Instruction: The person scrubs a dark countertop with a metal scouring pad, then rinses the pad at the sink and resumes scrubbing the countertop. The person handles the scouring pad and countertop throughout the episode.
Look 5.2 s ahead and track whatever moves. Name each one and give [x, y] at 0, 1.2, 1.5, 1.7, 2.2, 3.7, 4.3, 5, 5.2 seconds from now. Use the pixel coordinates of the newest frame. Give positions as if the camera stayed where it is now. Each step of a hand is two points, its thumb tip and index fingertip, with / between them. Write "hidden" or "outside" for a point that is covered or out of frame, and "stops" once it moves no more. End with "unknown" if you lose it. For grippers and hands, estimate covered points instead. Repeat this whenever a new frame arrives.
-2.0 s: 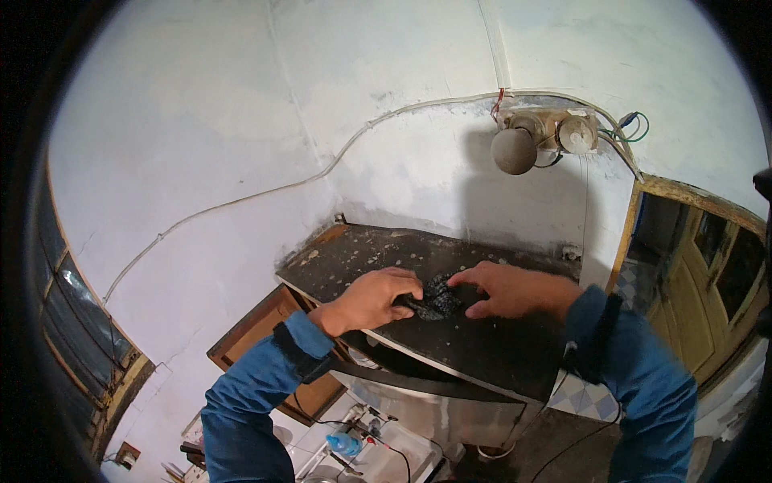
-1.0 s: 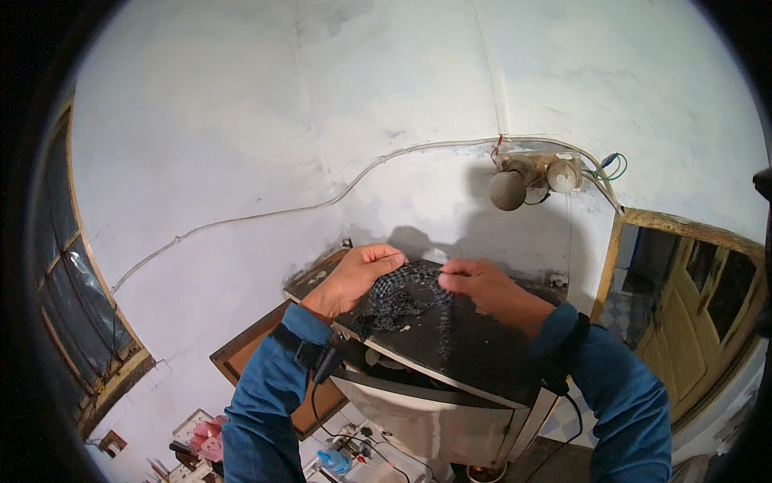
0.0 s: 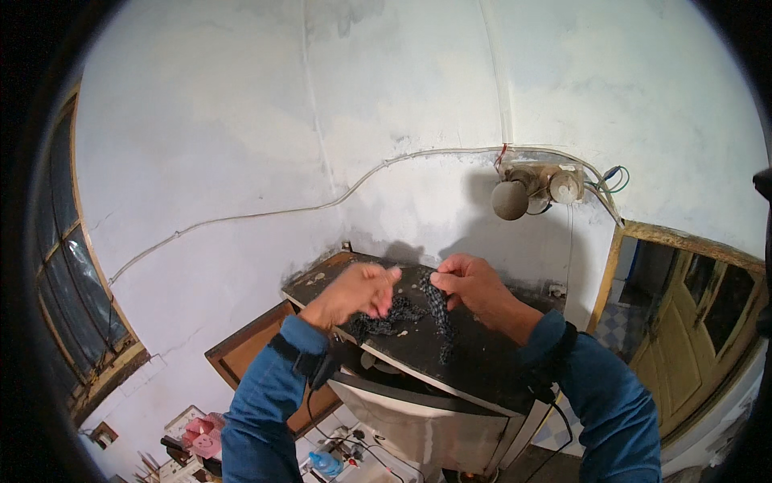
dark checkered cloth: [437, 308] [403, 302] [396, 304] [402, 300] [420, 302] [327, 264] [328, 300] [329, 294] [312, 283]
dark checkered cloth: [384, 319] [384, 319] [384, 319] [384, 319] [384, 319] [384, 319] [389, 325] [432, 347] [432, 347]
left hand: [398, 272]/[395, 291] [358, 265]/[355, 262] [359, 257]/[357, 254] [354, 261]/[355, 252] [373, 268]/[375, 280] [305, 245]/[308, 250] [322, 287]/[326, 279] [325, 303]/[328, 292] [308, 283]/[313, 274]
right hand: [433, 277]/[437, 283] [461, 258]/[467, 262] [439, 313]/[444, 295] [452, 288]/[456, 289] [471, 272]/[476, 277] [425, 349]/[422, 330] [456, 349]/[450, 342] [485, 374]/[480, 352] [488, 374]/[484, 357]

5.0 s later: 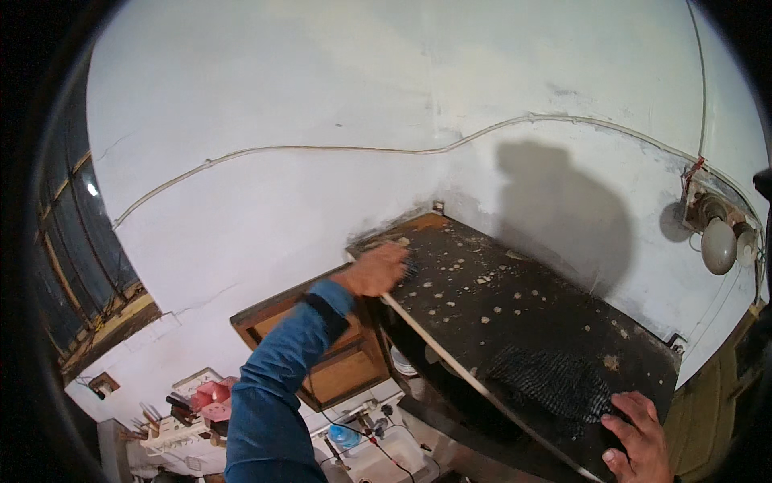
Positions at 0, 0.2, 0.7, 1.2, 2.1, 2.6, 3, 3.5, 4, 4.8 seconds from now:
dark checkered cloth: [407, 264] [386, 245] [379, 238] [358, 250] [420, 247] [457, 245] [424, 235] [484, 241] [619, 324] [665, 370]
left hand: [400, 276]/[405, 262] [380, 244]/[388, 233] [375, 242]/[377, 234] [351, 246]/[350, 243] [412, 212]/[415, 211] [455, 246]/[455, 236] [423, 235]/[424, 227] [480, 243]/[480, 234] [617, 327]/[618, 313] [664, 364]/[664, 361]
right hand: [611, 449]/[607, 414] [607, 444]/[605, 418] [610, 439]/[607, 419] [611, 439]/[608, 421] [608, 447]/[609, 423] [607, 444]/[610, 420] [609, 442]/[613, 420] [606, 441]/[610, 422] [594, 444]/[601, 420] [590, 437]/[595, 415]

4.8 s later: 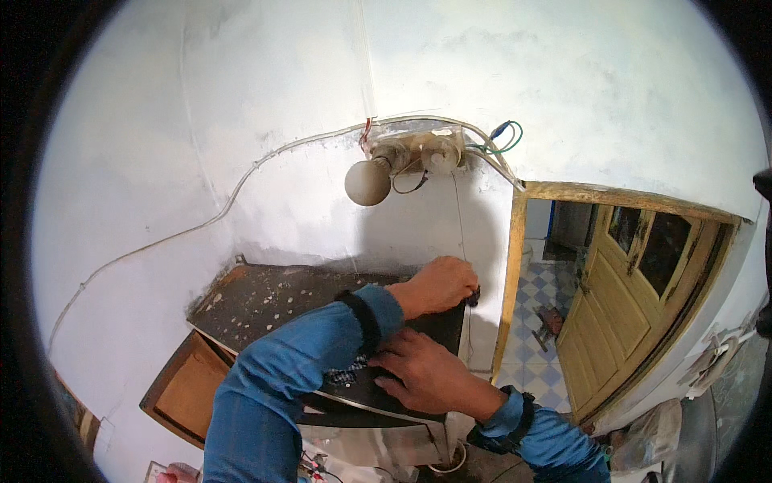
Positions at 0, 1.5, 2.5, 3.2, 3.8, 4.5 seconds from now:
dark checkered cloth: [472, 296] [435, 276] [329, 284] [409, 279] [282, 270] [251, 277]
left hand: [465, 292]/[466, 289] [413, 285]/[416, 282] [331, 285]/[335, 275] [392, 294]/[414, 278] [267, 283]/[279, 269] [243, 284]/[252, 273]
right hand: [383, 382]/[378, 362] [385, 381]/[380, 363] [382, 376]/[379, 359] [394, 382]/[386, 361] [397, 368]/[390, 356] [391, 367]/[386, 356]

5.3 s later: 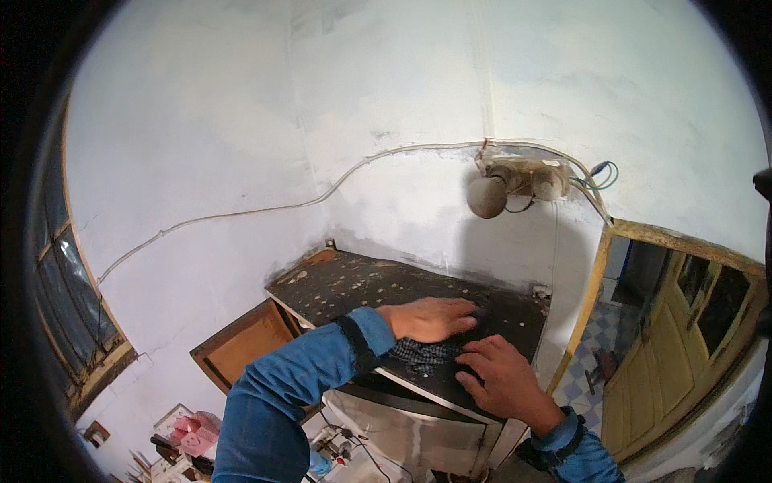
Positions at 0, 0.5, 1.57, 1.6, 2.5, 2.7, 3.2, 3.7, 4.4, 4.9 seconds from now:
dark checkered cloth: [478, 315] [391, 284] [406, 304] [411, 307] [372, 306] [358, 305] [290, 276] [281, 281] [342, 313] [327, 299]
left hand: [466, 323]/[468, 308] [391, 296]/[390, 287] [393, 301]/[397, 287] [399, 308]/[404, 294] [368, 320]/[376, 306] [349, 318]/[354, 304] [288, 289]/[294, 278] [274, 290]/[280, 283] [333, 318]/[344, 311] [322, 300]/[331, 292]
right hand: [462, 377]/[464, 361] [465, 369]/[463, 356] [468, 371]/[466, 364] [469, 370]/[467, 364] [492, 357]/[492, 351] [501, 361]/[501, 353] [503, 353]/[497, 349] [508, 359]/[508, 355] stops

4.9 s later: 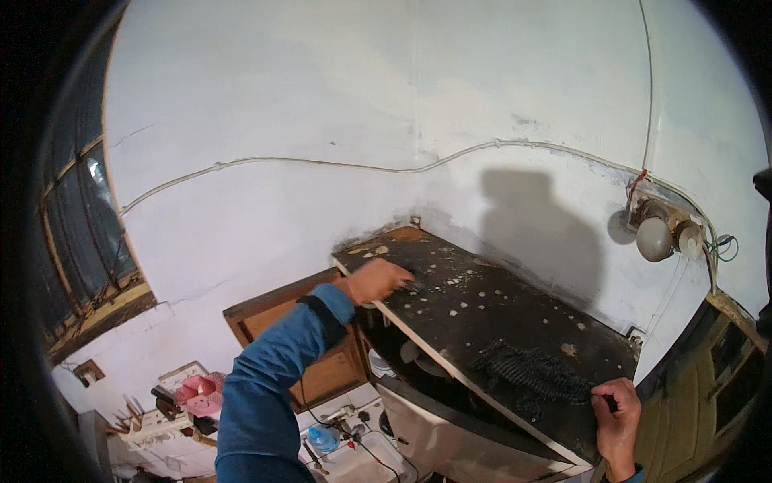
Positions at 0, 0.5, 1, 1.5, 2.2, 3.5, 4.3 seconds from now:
dark checkered cloth: [408, 285] [376, 241] [504, 305] [541, 301] [614, 352] [488, 331] [538, 392]
dark checkered cloth: [531, 373] [531, 379] [520, 374] [518, 372] [526, 377] [530, 387] [625, 428]
left hand: [401, 286]/[413, 279] [369, 248]/[378, 244] [498, 303]/[510, 301] [535, 308]/[548, 306] [609, 348]/[617, 348] [481, 348]/[495, 314] [520, 408]/[541, 395]
right hand: [599, 400]/[600, 396] [594, 401]/[597, 396] [588, 399]/[590, 392] [581, 394]/[581, 388] [577, 390]/[575, 383] [556, 411]/[560, 378] [642, 429]/[640, 422]

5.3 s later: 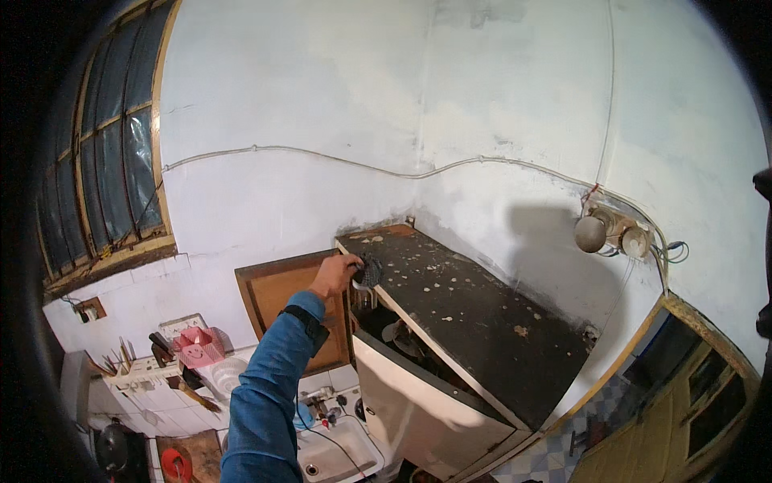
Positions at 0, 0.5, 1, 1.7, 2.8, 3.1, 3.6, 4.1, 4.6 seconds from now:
dark checkered cloth: [367, 272] [354, 241] [377, 257] [443, 438] outside outside outside outside outside
dark checkered cloth: hidden hidden hidden hidden outside outside outside [330, 456] [330, 456]
left hand: [355, 268]/[360, 262] [350, 236]/[355, 231] [371, 258]/[384, 254] [416, 434]/[444, 434] outside outside outside outside/[271, 481] outside/[282, 478]
right hand: [526, 474]/[527, 469] [508, 464]/[506, 461] [493, 467]/[493, 466] outside outside outside [329, 480]/[326, 476] [338, 444]/[342, 438] [344, 451]/[350, 443]

